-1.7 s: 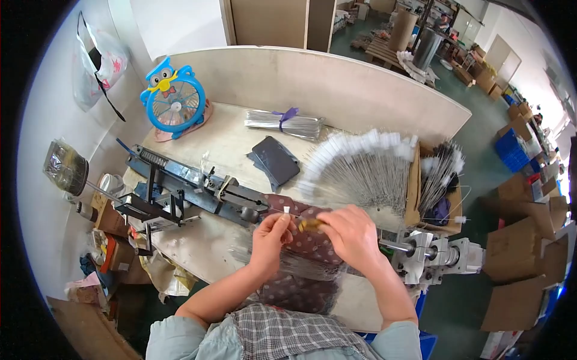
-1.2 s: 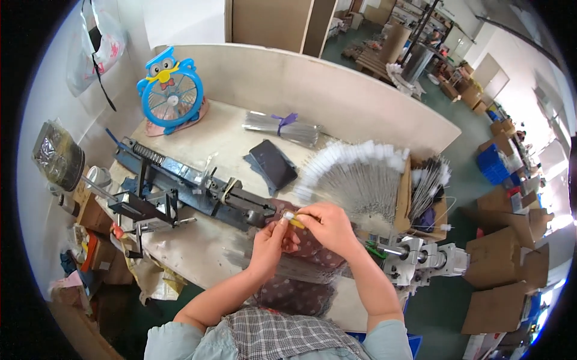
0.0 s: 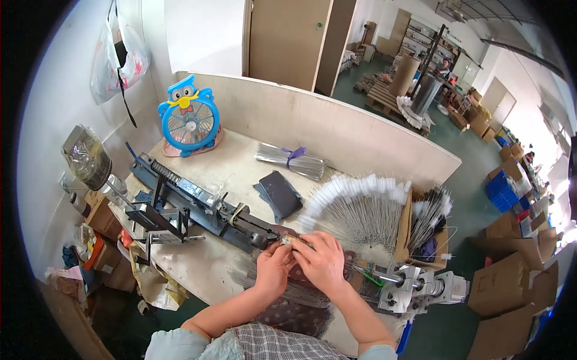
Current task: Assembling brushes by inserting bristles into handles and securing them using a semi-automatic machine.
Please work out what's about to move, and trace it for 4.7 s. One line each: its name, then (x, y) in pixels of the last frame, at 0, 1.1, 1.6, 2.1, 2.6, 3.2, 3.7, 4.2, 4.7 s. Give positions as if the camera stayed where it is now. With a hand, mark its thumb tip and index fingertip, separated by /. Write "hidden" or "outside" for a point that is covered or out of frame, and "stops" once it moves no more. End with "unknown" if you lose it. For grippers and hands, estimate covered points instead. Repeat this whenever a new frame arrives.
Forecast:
pair of yellow clamp blocks: (294, 242) (301, 248) (289, 254) stops
white-wrapped clamp lever: hidden hidden hidden (277, 264) (277, 264) (268, 254) (258, 259) stops
white-bristled wire brush: (286, 240) (291, 242) (300, 243) (300, 243) (300, 243) (307, 247) (289, 229) (293, 233) (300, 238)
left hand: (288, 245)/(289, 243) (288, 243)/(291, 242) (262, 242)/(287, 243) (148, 246)/(156, 247) (162, 258)/(169, 256) (273, 244)/(285, 253) (307, 258)/(313, 254) (301, 269)/(309, 263) (303, 274)/(312, 267)
right hand: (299, 252)/(298, 242) (305, 254)/(308, 242) (318, 264)/(319, 257) (327, 297)/(327, 293) (339, 301)/(333, 291) (361, 267)/(358, 260) (323, 269)/(322, 264) (329, 232)/(330, 230) (341, 230)/(342, 225)

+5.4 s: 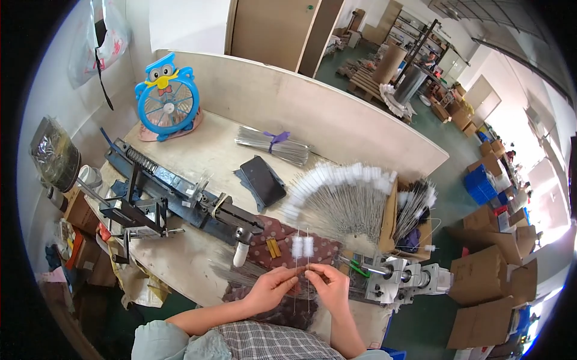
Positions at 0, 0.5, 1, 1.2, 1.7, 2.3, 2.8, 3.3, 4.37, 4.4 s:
green thread snips: (358, 268) (358, 268) (358, 268) (358, 268) (349, 261) (315, 275) (305, 272) (298, 273) stops
white-bristled wire brush: (298, 247) (298, 246) (280, 239) (281, 236) (304, 240) (306, 251) (296, 253) (288, 253) stops
white-bristled wire brush: (308, 247) (306, 247) (294, 217) hidden hidden hidden hidden hidden hidden hidden
left hand: (294, 281)/(302, 270) (296, 281)/(303, 271) (285, 274)/(293, 265) (282, 273)/(289, 262) (296, 277)/(301, 266) (302, 282)/(303, 272) (298, 282)/(299, 273) stops
right hand: (308, 272)/(310, 266) (306, 272)/(308, 266) (308, 240)/(309, 233) (322, 220)/(323, 209) (354, 275)/(356, 264) (312, 285)/(318, 274) (305, 282)/(310, 273) (301, 281)/(304, 272) stops

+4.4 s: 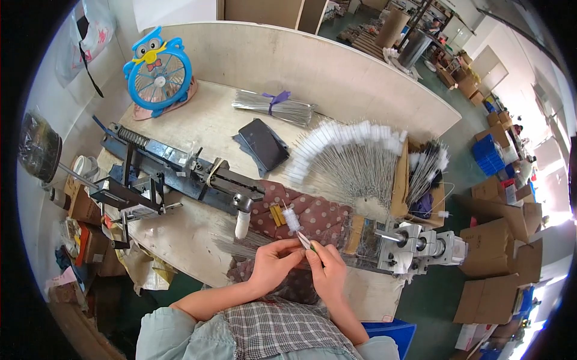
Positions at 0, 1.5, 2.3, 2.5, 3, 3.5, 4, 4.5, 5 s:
white-wrapped clamp lever: (243, 224) (243, 224) (243, 224) (243, 224) (243, 224) (243, 224) (243, 224) (228, 218) (268, 229)
green thread snips: (306, 242) (304, 239) (315, 237) (356, 225) (363, 235) stops
white-bristled wire brush: (291, 220) (290, 216) (291, 215) (291, 186) hidden hidden hidden hidden hidden
thin metal wire stem: hidden hidden hidden hidden hidden (368, 206) (329, 221) (262, 196) (273, 194)
left hand: (301, 252)/(302, 242) (299, 249)/(300, 241) (300, 246)/(301, 238) (309, 219)/(308, 212) (329, 194)/(325, 182) (349, 204)/(359, 206) (322, 220)/(328, 216) (235, 217)/(259, 230) (271, 225)/(256, 233)
right hand: (308, 252)/(314, 243) (308, 250)/(312, 240) (316, 245)/(321, 236) (353, 235)/(363, 224) (334, 260)/(334, 255) (384, 216)/(380, 210) (339, 225)/(338, 218) (271, 200)/(272, 196) (276, 200)/(278, 196)

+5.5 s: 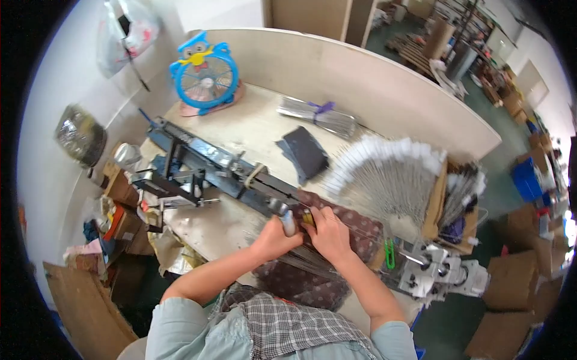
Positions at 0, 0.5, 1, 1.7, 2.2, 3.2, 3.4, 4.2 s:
pair of yellow clamp blocks: (307, 218) (308, 233) (342, 218) (323, 204) (322, 216) stops
white-bristled wire brush: hidden hidden (302, 224) (314, 208) (307, 207) stops
left hand: (299, 235)/(289, 229) (201, 204)/(208, 210) (299, 230)/(304, 234) (307, 213)/(311, 217) (297, 205)/(316, 218) (311, 214)/(314, 213) (306, 213)/(310, 212) (300, 212)/(310, 211)
right hand: (306, 228)/(310, 217) (308, 233)/(314, 227) (350, 225)/(350, 214) (330, 210)/(332, 204) (322, 215)/(324, 208) (324, 224)/(325, 212) (319, 223)/(321, 211) (317, 221)/(319, 208)

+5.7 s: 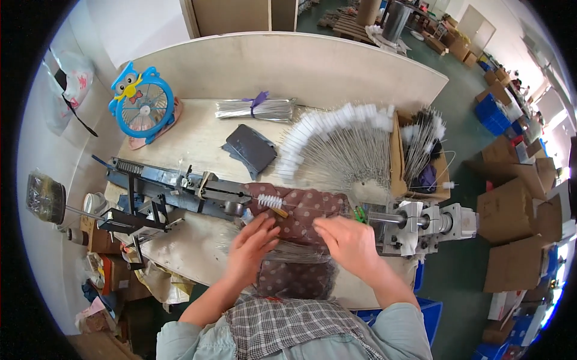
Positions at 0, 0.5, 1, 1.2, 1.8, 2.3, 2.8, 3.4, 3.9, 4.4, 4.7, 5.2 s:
pair of yellow clamp blocks: (279, 211) (279, 211) (279, 211) (279, 211) (279, 211) (279, 211) (279, 211) (279, 211) (279, 211) (282, 225) (275, 229) (302, 203)
white-wrapped clamp lever: (247, 216) (247, 216) (247, 216) (260, 229) (214, 221) (214, 221) (214, 221) (234, 226) (258, 232) (250, 228) stops
white-bristled wire brush: (270, 201) (270, 201) (270, 201) (270, 201) (315, 182) hidden hidden hidden hidden hidden hidden hidden
thin metal wire stem: hidden hidden hidden hidden (310, 224) (366, 206) (349, 208) (236, 197) (263, 209) stops
left hand: (254, 228)/(262, 219) (121, 251)/(130, 252) (234, 238)/(240, 231) (281, 230)/(283, 232) (313, 257)/(318, 255) (356, 220)/(353, 214) (325, 221)/(327, 213) (234, 213)/(252, 224) (267, 223)/(269, 225) (202, 223)/(204, 223) (173, 227)/(179, 230) (280, 217)/(286, 218)
right hand: (319, 233)/(320, 225) (333, 255)/(335, 253) (342, 251)/(344, 249) (343, 254)/(341, 247) (419, 216)/(412, 203) (374, 199)/(375, 193) (347, 218)/(349, 212) (260, 203)/(263, 201) (290, 222)/(289, 213) (282, 231)/(288, 223) (279, 234)/(282, 225) (313, 206)/(311, 197)

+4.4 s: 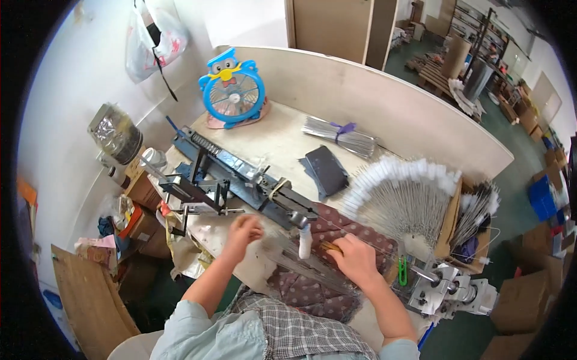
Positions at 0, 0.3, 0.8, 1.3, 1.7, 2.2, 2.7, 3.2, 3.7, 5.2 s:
pair of yellow clamp blocks: (331, 247) (323, 249) (359, 234) (362, 258) (334, 218) (338, 228) (333, 225) (331, 225) (335, 227) (328, 234)
white bristle tuft: hidden hidden (342, 233) (354, 233) (330, 220) (333, 223) (329, 221) (327, 222) (333, 224) (340, 224)
left hand: (255, 220)/(256, 220) (224, 213)/(228, 217) (334, 240)/(338, 242) (348, 238)/(352, 240) (326, 225)/(329, 229) (315, 218)/(332, 230) (316, 223)/(328, 224) (325, 227)/(328, 226) (322, 224)/(328, 225) (302, 240)/(307, 233)
right hand: (328, 253)/(336, 247) (325, 254)/(331, 247) (367, 240)/(369, 231) (372, 260)/(373, 251) (342, 222)/(345, 216) (341, 228)/(346, 221) (334, 233)/(338, 220) (335, 236)/(336, 223) (336, 235)/(339, 221) (360, 287)/(365, 280)

